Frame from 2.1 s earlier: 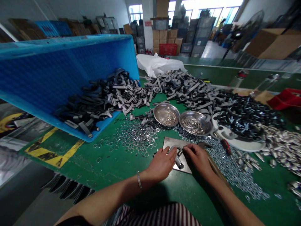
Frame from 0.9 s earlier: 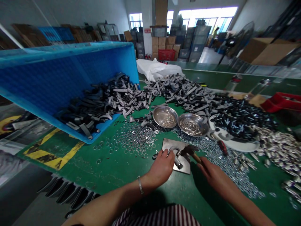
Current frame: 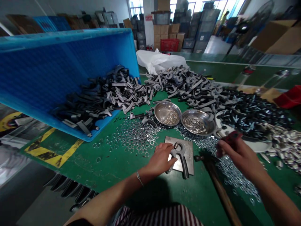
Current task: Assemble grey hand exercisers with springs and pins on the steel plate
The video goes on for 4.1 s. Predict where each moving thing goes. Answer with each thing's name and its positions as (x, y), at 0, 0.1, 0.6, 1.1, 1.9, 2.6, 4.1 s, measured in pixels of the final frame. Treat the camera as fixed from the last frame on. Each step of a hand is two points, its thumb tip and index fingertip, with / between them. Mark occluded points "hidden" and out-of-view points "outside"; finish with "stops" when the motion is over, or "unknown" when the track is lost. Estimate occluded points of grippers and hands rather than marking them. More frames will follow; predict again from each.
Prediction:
red-handled pick tool: (230, 138) (217, 140) (191, 141) (180, 137) hidden hidden (205, 143)
left hand: (176, 159)/(176, 148) (176, 159)/(175, 148) (176, 159)/(175, 147) (176, 159)/(174, 147) (173, 119)/(171, 115) (176, 150)/(175, 150) (173, 160)/(178, 152)
right hand: (218, 143)/(218, 144) (208, 141)/(206, 144) (183, 141)/(184, 142) (176, 138)/(177, 143) (171, 118)/(172, 119) (167, 114)/(168, 113) (182, 158)/(176, 154)

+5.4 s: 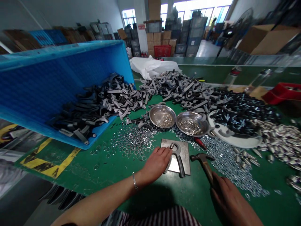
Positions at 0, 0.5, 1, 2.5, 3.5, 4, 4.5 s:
wooden-handled hammer: (210, 176) (213, 181) (215, 181) (193, 162) (193, 161) (195, 162) (195, 162)
left hand: (167, 159)/(173, 151) (169, 159)/(174, 151) (168, 159)/(173, 152) (166, 121)/(167, 122) (172, 142)/(172, 144) (172, 144)/(170, 147) (172, 148)/(171, 148)
right hand: (212, 189)/(210, 174) (212, 186)/(209, 173) (213, 183)/(210, 187) (197, 167)/(192, 167) (190, 161)/(187, 161) (192, 161)/(189, 165) (194, 161)/(189, 161)

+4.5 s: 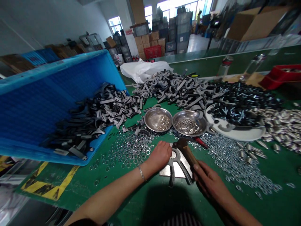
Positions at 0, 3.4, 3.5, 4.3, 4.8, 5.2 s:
grey hand exerciser: (177, 165) (114, 174) stops
wooden-handled hammer: (195, 167) (207, 178) stops
short grey and black exerciser handle: hidden hidden (162, 206) (175, 222) (175, 219) (169, 225)
steel coil spring: hidden (187, 179) (181, 184) (187, 205) (185, 192) (189, 193)
right hand: (195, 165)/(190, 164) (192, 181)/(187, 179) (183, 187)/(180, 183) (187, 205)/(182, 198) (185, 191)/(181, 184) (191, 197)/(187, 187)

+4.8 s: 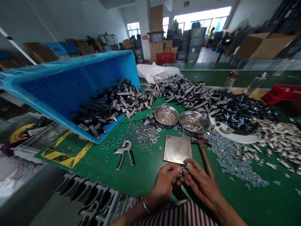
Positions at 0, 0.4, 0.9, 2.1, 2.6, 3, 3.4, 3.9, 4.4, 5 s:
short grey and black exerciser handle: (177, 185) (171, 192) (170, 167) (144, 150) (167, 153) (170, 153) (170, 148) (173, 152) (177, 157) (177, 158)
steel coil spring: (187, 168) (190, 168) (185, 167) (139, 144) (162, 142) (165, 142) (165, 136) (167, 138) (172, 142) (175, 150)
black adjusting screw: hidden hidden hidden hidden hidden hidden (220, 128) (209, 130) (186, 156) (184, 158)
left hand: (182, 167)/(181, 172) (181, 194)/(177, 186) (172, 170)/(170, 163) (146, 141)/(150, 145) (166, 143)/(168, 144) (171, 144)/(173, 146) (173, 137)/(172, 142) (172, 138)/(174, 143) (179, 144)/(180, 149) (180, 152)/(179, 155)
right hand: (188, 165)/(184, 162) (192, 170)/(189, 165) (186, 168)/(186, 165) (162, 140)/(161, 141) (172, 148)/(171, 150) (173, 157)/(169, 150) (218, 131)/(217, 131) (215, 132)/(214, 130) (190, 159)/(188, 156) (182, 159)/(181, 171)

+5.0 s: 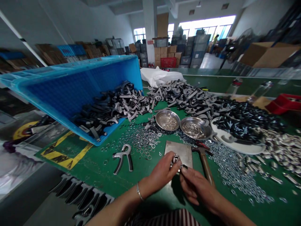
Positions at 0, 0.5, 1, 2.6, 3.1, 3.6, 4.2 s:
short grey and black exerciser handle: (176, 166) (172, 168) (172, 173) hidden hidden (181, 154) (177, 153)
steel coil spring: (175, 158) (169, 158) (170, 167) (184, 151) stops
black adjusting screw: (184, 168) (178, 170) (177, 176) hidden hidden hidden hidden
left hand: (179, 161)/(178, 163) (174, 162)/(175, 165) (175, 168)/(175, 170) (186, 153)/(185, 152) (195, 131)/(196, 133) (191, 132)/(192, 132) (177, 145)/(175, 147)
right hand: (181, 169)/(179, 181) (177, 172)/(178, 184) (178, 170)/(175, 191) (192, 169)/(191, 172) unknown

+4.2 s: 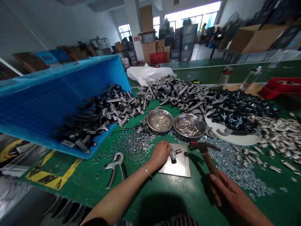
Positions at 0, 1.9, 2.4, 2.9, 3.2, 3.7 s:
short grey and black exerciser handle: (172, 156) hidden hidden (180, 192) (182, 189) (185, 191)
steel coil spring: (178, 151) hidden hidden (183, 176) (184, 167) (182, 166)
hooked grey and black exerciser handle: hidden hidden hidden (150, 167) (164, 181) (173, 174)
left hand: (171, 146)/(170, 149) (151, 108)/(152, 107) unknown

